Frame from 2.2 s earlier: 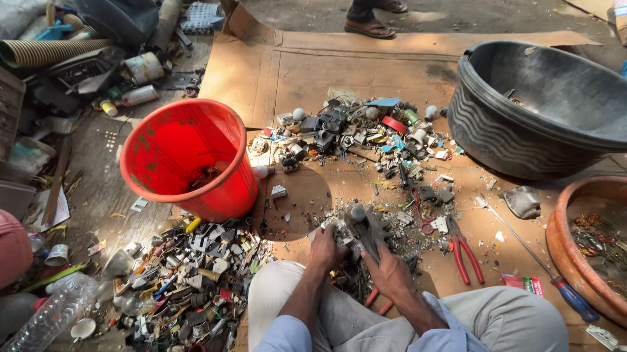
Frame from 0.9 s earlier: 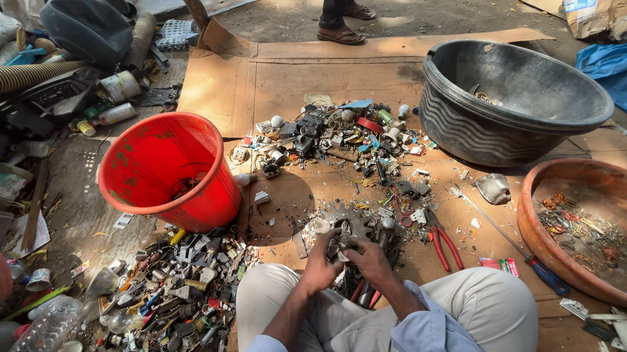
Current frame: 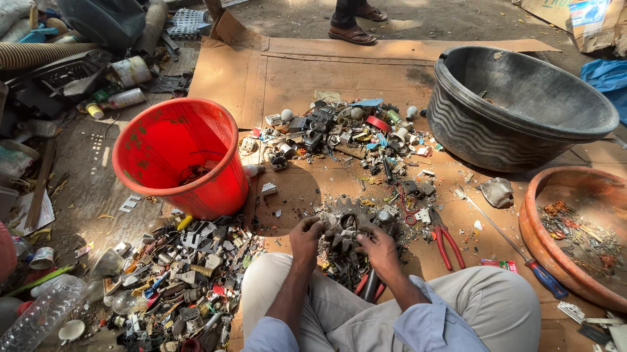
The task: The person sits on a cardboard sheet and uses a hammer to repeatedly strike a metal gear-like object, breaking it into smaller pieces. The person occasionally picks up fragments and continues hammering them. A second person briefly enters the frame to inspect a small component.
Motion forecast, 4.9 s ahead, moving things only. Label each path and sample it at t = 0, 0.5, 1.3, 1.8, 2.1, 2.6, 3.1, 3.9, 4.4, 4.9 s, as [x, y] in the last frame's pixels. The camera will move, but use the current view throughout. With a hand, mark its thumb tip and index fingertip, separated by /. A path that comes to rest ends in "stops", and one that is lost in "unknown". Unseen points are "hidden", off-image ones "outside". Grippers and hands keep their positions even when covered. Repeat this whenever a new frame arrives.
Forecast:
metal hammer: [371, 284] [371, 284] [376, 263] [385, 242] [382, 233] [362, 230] [360, 229] [357, 230] [356, 232] [363, 225]
left hand: [320, 222]/[321, 219] [336, 228]/[339, 233] [327, 230]/[328, 233] [319, 228]/[316, 236] [318, 227]/[316, 234] [319, 227]/[315, 233] [318, 226]/[313, 230] [323, 220]/[321, 222] [325, 220]/[319, 223] [318, 221]/[318, 224]
right hand: [359, 238]/[359, 229] [356, 239]/[353, 232] [376, 235]/[377, 231] [375, 250]/[385, 251] [372, 235]/[378, 245] [358, 240]/[370, 241] [355, 240]/[367, 238] [349, 239]/[358, 245] [349, 241]/[362, 237] [356, 234]/[366, 239]

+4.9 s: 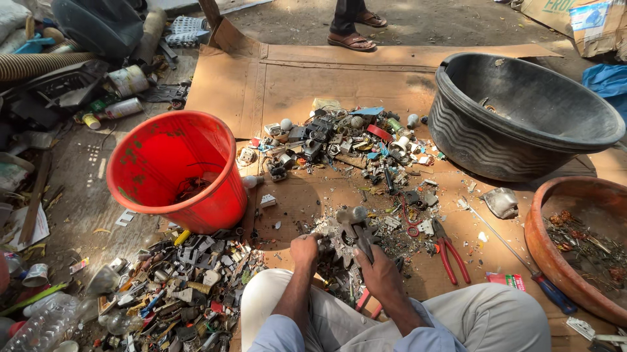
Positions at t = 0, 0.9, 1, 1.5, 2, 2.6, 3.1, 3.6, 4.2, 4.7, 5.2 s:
metal hammer: [363, 243] [350, 250] [351, 247] [380, 254] [393, 267] stops
small dark metal piece: hidden hidden hidden hidden hidden hidden hidden hidden hidden [304, 238] [315, 230]
left hand: [317, 234]/[316, 237] [319, 240]/[319, 243] [320, 240]/[320, 244] [290, 227]/[292, 231] [291, 229]/[290, 228] [309, 248]/[324, 245] [287, 242]/[287, 236] [311, 258]/[311, 258] [325, 272]/[324, 274] [311, 245]/[307, 246] [318, 233]/[316, 226]
right hand: [357, 251]/[367, 255] [348, 262]/[359, 257] [348, 258]/[358, 258] [372, 253]/[372, 263] [384, 254]/[387, 256] [356, 264]/[354, 251] [373, 252]/[378, 242] [363, 237]/[362, 230] [373, 246]/[374, 238] [355, 248]/[355, 239] [344, 265]/[344, 255]

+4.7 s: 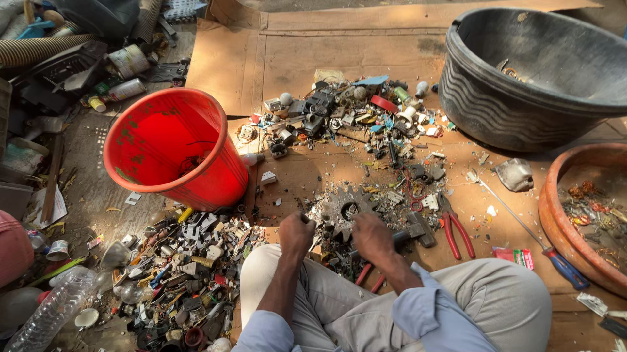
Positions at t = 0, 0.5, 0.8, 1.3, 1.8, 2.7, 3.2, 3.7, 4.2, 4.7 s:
metal hammer: [399, 238] [399, 238] [385, 240] [394, 241] [379, 226] [353, 208] [339, 213] [354, 212] [344, 217] [338, 214]
small dark metal piece: [303, 215] [313, 207] [334, 204] [332, 209] [331, 204] hidden hidden [326, 203] stops
left hand: [310, 222]/[307, 223] [317, 210]/[314, 203] [333, 216]/[337, 197] [335, 213]/[333, 212] [331, 214]/[327, 198] [282, 189]/[283, 196] [285, 189]/[287, 195] [326, 199]/[319, 199] [330, 212]/[330, 207] [330, 210]/[330, 207]
right hand: [353, 225]/[354, 216] [341, 241]/[342, 231] [378, 234]/[397, 231] [401, 227]/[402, 230] [376, 228]/[376, 230] [355, 225]/[365, 225] [343, 224]/[356, 221] [360, 222]/[362, 232] [348, 231]/[359, 230] [345, 227]/[356, 226]

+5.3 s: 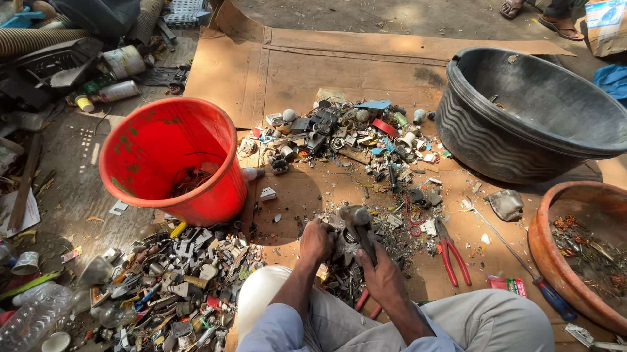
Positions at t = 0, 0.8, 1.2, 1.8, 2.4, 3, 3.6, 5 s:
metal hammer: [366, 243] [381, 242] [364, 239] [372, 236] [369, 243] [371, 253] [383, 285] [383, 288]
left hand: [334, 236]/[332, 230] [300, 217]/[297, 216] [295, 214]/[293, 216] [294, 217]/[293, 221] [294, 223]/[294, 226] [300, 224]/[297, 227] [307, 237]/[303, 238] [335, 235]/[340, 224]
right hand: [362, 254]/[370, 247] [370, 249]/[377, 235] [364, 249]/[371, 239] [370, 247]/[373, 241] [370, 252]/[373, 251] [368, 255]/[372, 260] [382, 282]/[377, 293] [382, 280]/[376, 294]

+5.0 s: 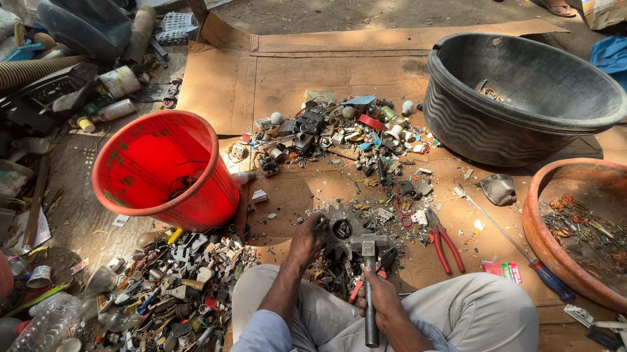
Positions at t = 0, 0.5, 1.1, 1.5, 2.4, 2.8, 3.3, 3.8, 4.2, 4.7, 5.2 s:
metal hammer: [370, 276] [371, 276] [371, 276] [372, 275] [373, 250] [354, 236] [356, 233] [353, 232] [378, 246] [387, 274] [384, 268]
small dark metal piece: [322, 224] [321, 223] [321, 223] [321, 222] [325, 224] [325, 223] [326, 225] [316, 216] [309, 209] [279, 207] [291, 197]
left hand: [320, 228]/[324, 217] [317, 228]/[322, 217] [321, 225]/[324, 217] [320, 226]/[323, 215] [328, 231]/[331, 218] [326, 230]/[332, 216] [326, 226]/[334, 215] [322, 229]/[331, 217] [301, 208]/[303, 207] [284, 212]/[284, 221] [298, 199]/[295, 212]
right hand: [368, 269]/[364, 282] [369, 268]/[365, 281] [369, 268]/[364, 280] [369, 268]/[364, 279] [367, 265]/[369, 263] [351, 248]/[358, 240] [355, 246]/[361, 236] [357, 247]/[365, 236] [374, 251]/[372, 256] [380, 268]/[379, 271] [376, 271]/[375, 273]

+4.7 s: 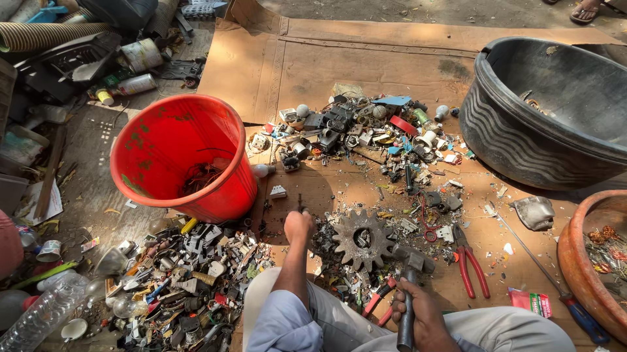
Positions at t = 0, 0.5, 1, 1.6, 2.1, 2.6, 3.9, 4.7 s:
metal hammer: [409, 289] [405, 281] [403, 283] [403, 282] [405, 281] [414, 271] [420, 264] [373, 248]
small dark metal piece: [300, 203] [313, 194] [336, 218] [346, 219] [346, 226] [346, 230] hidden hidden
left hand: [305, 209]/[303, 218] [320, 197]/[314, 209] [330, 224]/[330, 223] [350, 229]/[345, 233] [349, 234]/[349, 232] [348, 229]/[347, 228] [292, 202]/[305, 215] [294, 206]/[306, 222]
right hand: [403, 282]/[400, 285] [396, 283]/[395, 285] [393, 287]/[395, 284] [392, 284]/[393, 282] [396, 277]/[396, 281] [404, 274]/[405, 273] [394, 264]/[393, 260] [369, 257]/[383, 256]

